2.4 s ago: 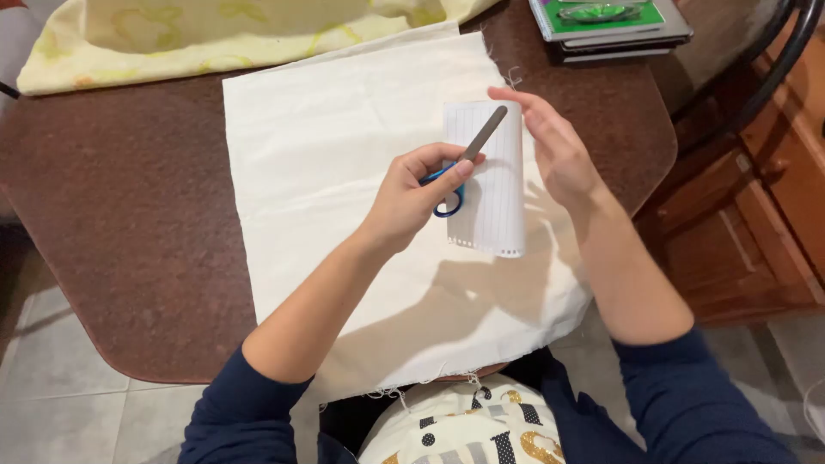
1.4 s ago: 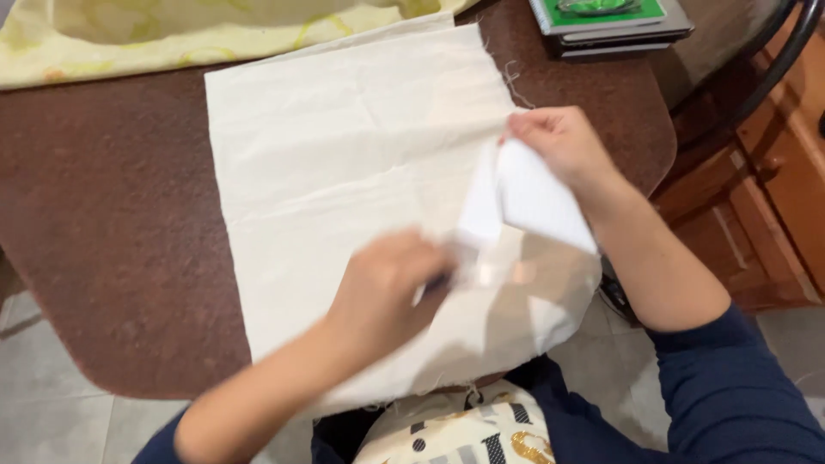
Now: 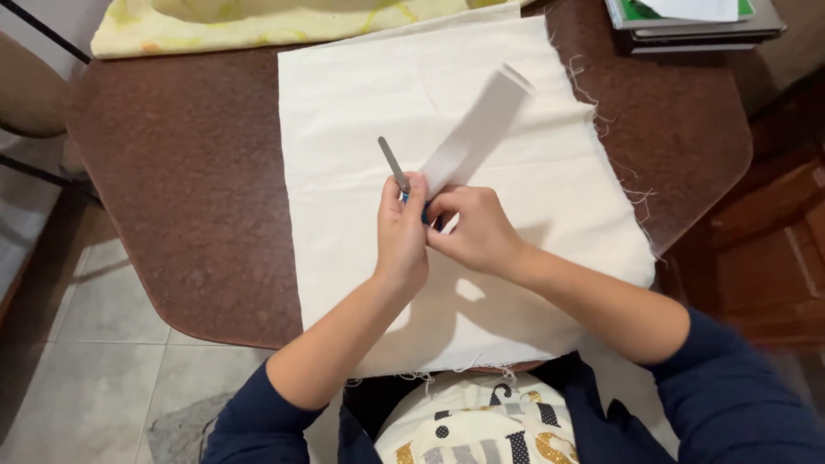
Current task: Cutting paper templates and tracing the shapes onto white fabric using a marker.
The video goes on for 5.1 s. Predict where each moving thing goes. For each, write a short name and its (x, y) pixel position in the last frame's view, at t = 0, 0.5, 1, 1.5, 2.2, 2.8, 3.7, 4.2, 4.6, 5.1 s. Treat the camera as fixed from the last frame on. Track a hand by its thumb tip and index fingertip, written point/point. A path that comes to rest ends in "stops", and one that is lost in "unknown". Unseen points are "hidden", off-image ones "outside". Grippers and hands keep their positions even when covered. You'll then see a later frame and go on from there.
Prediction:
blue-handled scissors: (405, 187) (491, 127) (515, 124) (447, 203) (453, 190) (450, 189) (454, 183) stops
lined paper strip with perforated edge: (474, 129) (457, 155) (456, 164) (393, 95) (436, 117) (431, 115) (446, 139) (448, 142) (452, 159) (452, 155)
left hand: (412, 178)/(416, 184) (444, 172)/(442, 157) (438, 189)/(433, 149) (382, 151)/(355, 99) (421, 173)/(398, 121) (417, 170)/(393, 118) (417, 189)/(411, 131) (439, 175)/(413, 153) (436, 180)/(431, 195) (433, 188)/(409, 160)
right hand: (417, 229)/(425, 222) (468, 174)/(472, 161) (489, 154)/(505, 142) (446, 215)/(453, 238) (453, 202)/(446, 228) (447, 206)/(448, 231) (453, 201)/(455, 226) stops

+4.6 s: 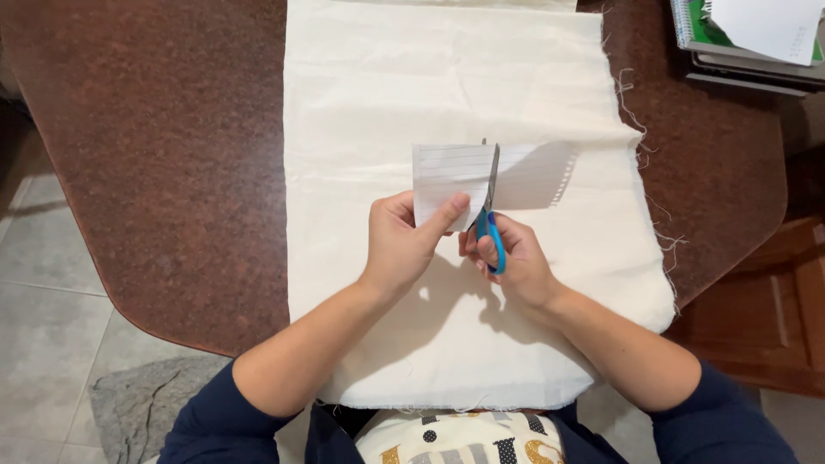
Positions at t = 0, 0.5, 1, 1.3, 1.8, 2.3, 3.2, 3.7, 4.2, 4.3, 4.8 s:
blue-handled scissors: (489, 210) (491, 208) (488, 213) (476, 219) (473, 229) (486, 210) (481, 209) (471, 216) (473, 215) (473, 215) (481, 212)
lined paper strip with perforated edge: (492, 178) (497, 177) (480, 162) (488, 174) (473, 161) (475, 167) (460, 159) (450, 166) (452, 172) (452, 172) (463, 175)
left hand: (470, 200)/(459, 214) (468, 213)/(443, 172) (447, 183)/(432, 177) (441, 178)/(434, 181) (445, 175)/(438, 182) (449, 181)/(441, 190) (445, 177)/(435, 178) (459, 188)/(445, 183) (464, 194)/(453, 202) (461, 194)/(450, 202) (463, 204)/(456, 212)
right hand: (480, 232)/(470, 245) (480, 228)/(477, 248) (493, 231)/(477, 254) (506, 228)/(446, 268) (489, 233)/(455, 276) (487, 220)/(464, 245) (472, 230)/(469, 253) (460, 240)/(468, 262) (464, 241)/(469, 258) (463, 242)/(470, 258) (472, 235)/(473, 252)

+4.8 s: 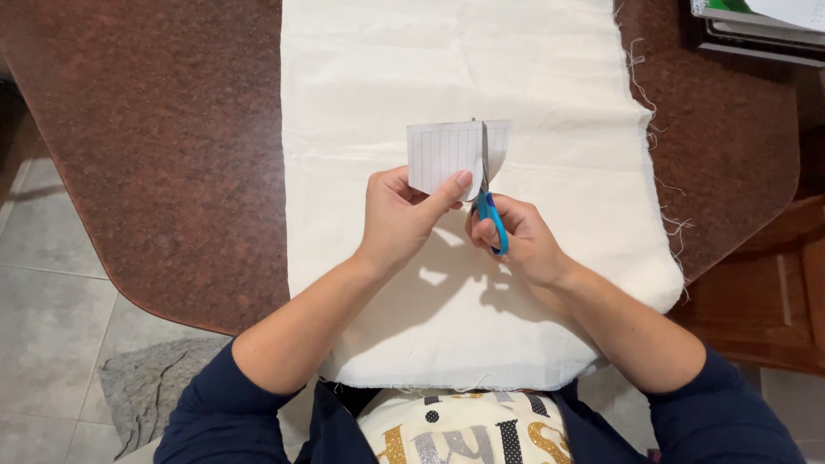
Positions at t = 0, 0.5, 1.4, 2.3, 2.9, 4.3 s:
blue-handled scissors: (485, 191) (481, 192) (478, 196) (478, 201) (484, 199) (473, 163)
lined paper strip with perforated edge: (467, 152) (470, 141) (469, 139) (471, 145) (485, 159) (444, 212)
small rounded paper template: hidden (435, 138) (434, 144) (438, 158) (449, 174) (425, 142)
left hand: (467, 182)/(459, 191) (449, 158)/(444, 171) (441, 154)/(439, 161) (446, 151)/(444, 158) (460, 169)/(455, 174) (414, 147)/(412, 128)
right hand: (476, 215)/(476, 233) (476, 222)/(483, 243) (473, 226)/(480, 244) (472, 230)/(479, 246) (476, 228)/(487, 243) (460, 180)/(475, 150)

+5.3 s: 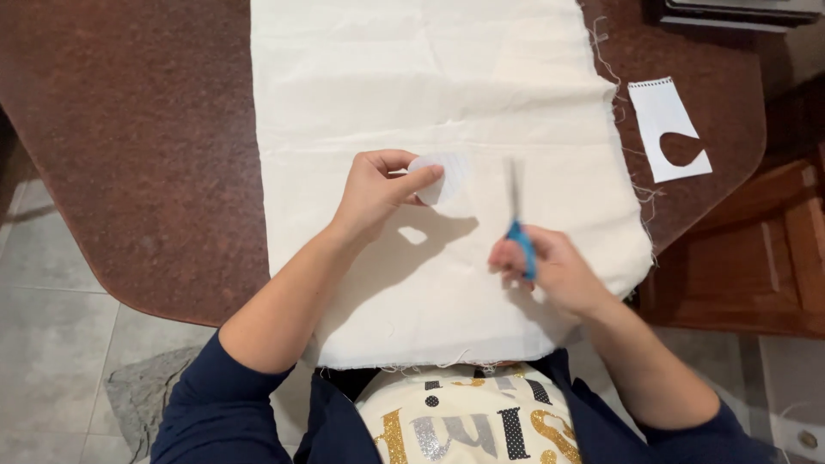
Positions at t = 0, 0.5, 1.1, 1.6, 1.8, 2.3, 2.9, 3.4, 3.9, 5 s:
blue-handled scissors: (517, 228) (481, 219) (492, 165) (567, 128) (681, 93) (591, 164) (472, 210) (454, 295) (543, 175) (412, 216)
small rounded paper template: (436, 178) (441, 193) (396, 149) (396, 145) (408, 148) (422, 183) (288, 199) (334, 99) (384, 91) (398, 254)
white fabric: (441, 161) (441, 161) (441, 161) (441, 161) (441, 161) (441, 161) (390, 172) (389, 174) (457, 157) (474, 146)
left hand: (440, 175)/(434, 167) (444, 185)/(439, 189) (398, 137)/(394, 139) (402, 138)/(399, 129) (406, 161)/(406, 125) (420, 188)/(425, 157) (282, 190)/(286, 177) (325, 95)/(332, 82) (374, 81)/(383, 58) (315, 330)/(311, 345)
right hand: (499, 248)/(496, 257) (468, 240)/(477, 265) (474, 192)/(495, 184) (551, 151)/(568, 134) (662, 124)/(686, 123) (561, 183)/(554, 176) (461, 248)/(461, 195) (446, 332)/(423, 268) (524, 196)/(548, 131) (412, 252)/(425, 225)

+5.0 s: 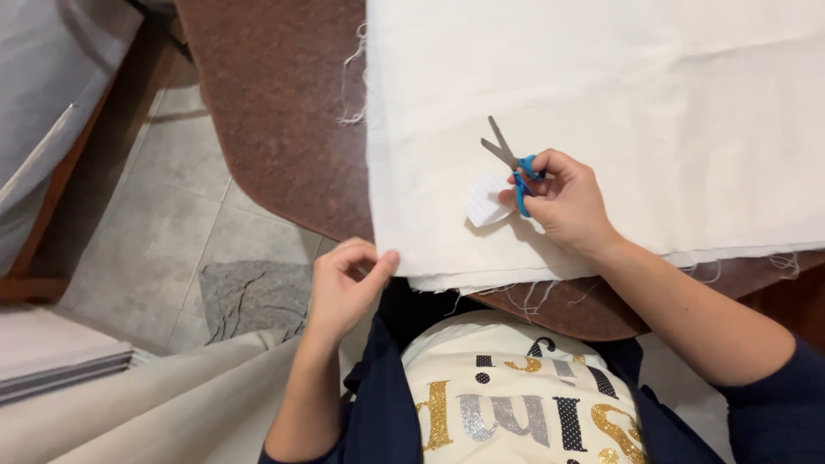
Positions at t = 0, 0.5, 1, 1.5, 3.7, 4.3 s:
blue-handled scissors: (513, 165) (574, 127) (701, 43) (609, 91) hidden hidden
small rounded paper template: (489, 201) (538, 173) (661, 83) (590, 118) (597, 6) (522, 211)
white fabric: (606, 97) (626, 99) (605, 112) (611, 102) (637, 110) (611, 113)
left hand: (394, 254)/(388, 267) (449, 198)/(468, 164) (600, 90)/(659, 52) (595, 119)/(623, 69) (576, 42)/outside (519, 229)/(513, 147)
right hand: (503, 202)/(524, 177) (547, 170)/(575, 145) (689, 72)/(743, 36) (616, 105)/(656, 72) outside (571, 207)/(572, 188)

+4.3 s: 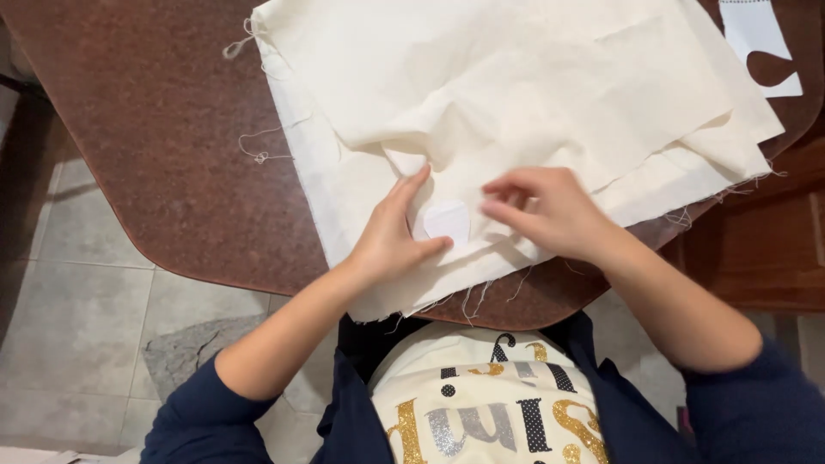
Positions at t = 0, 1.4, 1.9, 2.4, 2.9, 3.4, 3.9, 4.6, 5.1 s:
small rounded paper template: (447, 224) (438, 247) (444, 237) (446, 238) (435, 250) stops
white fabric: (509, 116) (494, 135) stops
white marker pen with black tip: hidden hidden hidden hidden (590, 104) (501, 206) (503, 224) (502, 211) (490, 192)
left hand: (448, 242)/(425, 166) (434, 316)/(445, 264) (448, 296)/(450, 249) (449, 302)/(456, 251) (439, 322)/(439, 270) (452, 328)/(446, 266) (451, 327)/(446, 268) (453, 330)/(446, 268) (463, 337)/(447, 271)
right hand: (489, 212)/(487, 195) outside unknown

